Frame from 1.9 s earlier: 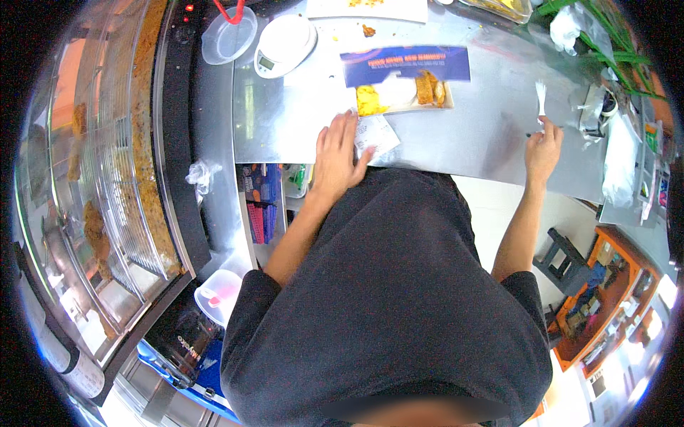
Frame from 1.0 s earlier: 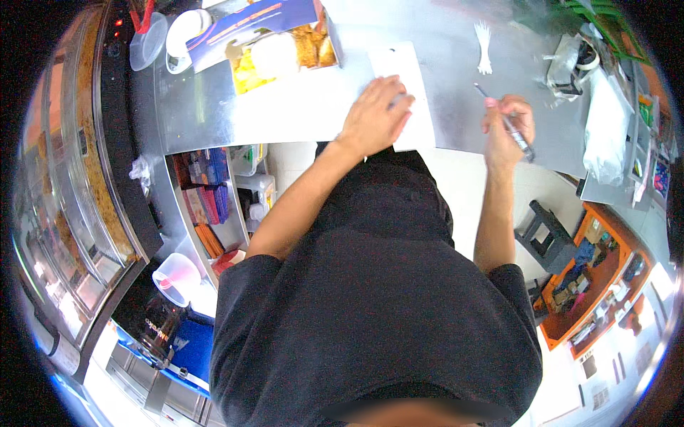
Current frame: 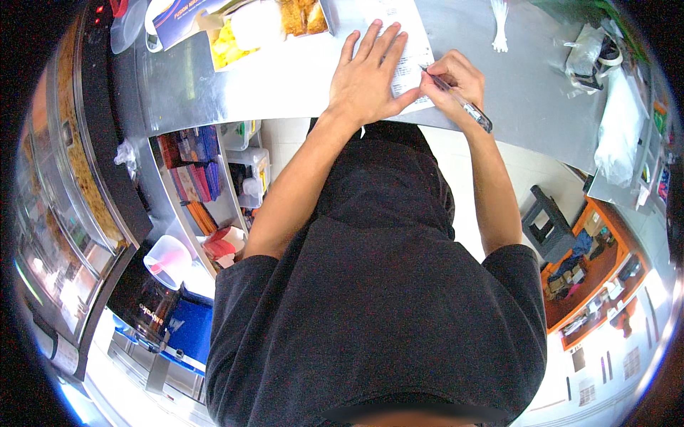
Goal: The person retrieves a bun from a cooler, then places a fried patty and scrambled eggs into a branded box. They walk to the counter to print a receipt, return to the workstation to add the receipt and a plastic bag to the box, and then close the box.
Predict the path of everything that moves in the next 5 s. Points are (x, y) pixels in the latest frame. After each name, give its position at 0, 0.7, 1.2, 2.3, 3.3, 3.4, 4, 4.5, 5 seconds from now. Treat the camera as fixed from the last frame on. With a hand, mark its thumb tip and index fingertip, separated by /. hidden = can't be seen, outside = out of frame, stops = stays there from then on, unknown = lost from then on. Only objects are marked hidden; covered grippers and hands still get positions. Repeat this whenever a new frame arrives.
blue and orange takeaway box: (254, 26) (254, 26) (254, 26) (254, 26) (250, 24) (250, 24) (270, 25) (268, 16) (273, 17)
black and clear pen: (458, 99) (459, 101) (462, 101) (448, 47) hidden hidden hidden hidden (396, 57)
left hand: (419, 90)/(404, 34) (420, 90)/(404, 34) (420, 91)/(403, 35) (421, 95)/(402, 42) (205, 48)/(194, 24) (208, 48)/(198, 27) (232, 50)/(231, 27) (287, 57)/(299, 21) (285, 53)/(303, 25)
right hand: (424, 76)/(432, 73) (425, 78)/(434, 75) (426, 81)/(436, 78) (430, 72)/(442, 67) (342, 6)/outside (340, 10)/outside (355, 25)/(333, 2) (358, 45)/(343, 20) (303, 71)/(301, 53)

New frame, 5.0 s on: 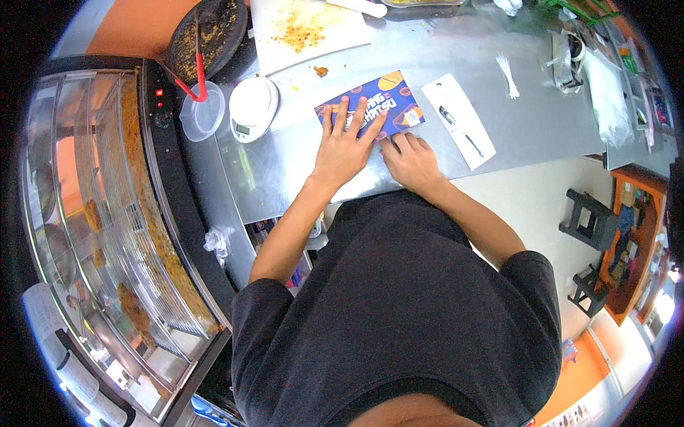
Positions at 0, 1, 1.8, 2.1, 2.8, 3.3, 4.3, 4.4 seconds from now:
blue and orange takeaway box: (371, 111) (363, 166) (380, 138) (380, 136) (388, 131) stops
left hand: (375, 139)/(387, 115) (361, 201)/(387, 180) (374, 182)/(375, 126) (381, 180)/(383, 127) (389, 175)/(395, 146) (565, 117)/(565, 114) (596, 133)/(601, 117) (593, 131)/(597, 113)
right hand: (389, 153)/(386, 138) (580, 71)/(575, 69) (433, 152)/(431, 150) (387, 157)/(396, 157) (556, 128)/(554, 133) (606, 117)/(604, 116) (608, 127)/(605, 124) (610, 138)/(607, 135)

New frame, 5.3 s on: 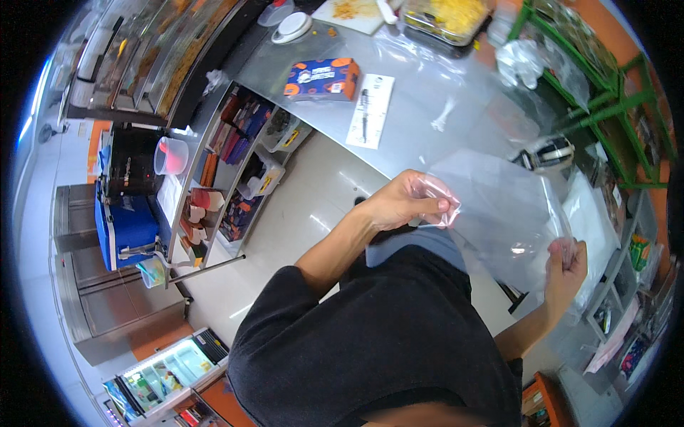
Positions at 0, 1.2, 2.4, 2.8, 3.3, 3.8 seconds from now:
blue and orange takeaway box: (322, 80) (322, 80) (310, 45) (256, 74) (295, 98) (306, 99)
clear plastic bag: (497, 213) (280, 166) (295, 103) (307, 84) (305, 86) (283, 105)
left hand: (444, 210)/(452, 200) (248, 169)/(245, 157) (266, 112)/(275, 87) (267, 99)/(290, 77) (285, 90)/(299, 73) (277, 106)/(282, 97)
right hand: (553, 238)/(562, 241) (322, 129)/(319, 115) (311, 60)/(301, 16) (255, 100)/(247, 57) (292, 119)/(277, 87) (297, 118)/(284, 81)

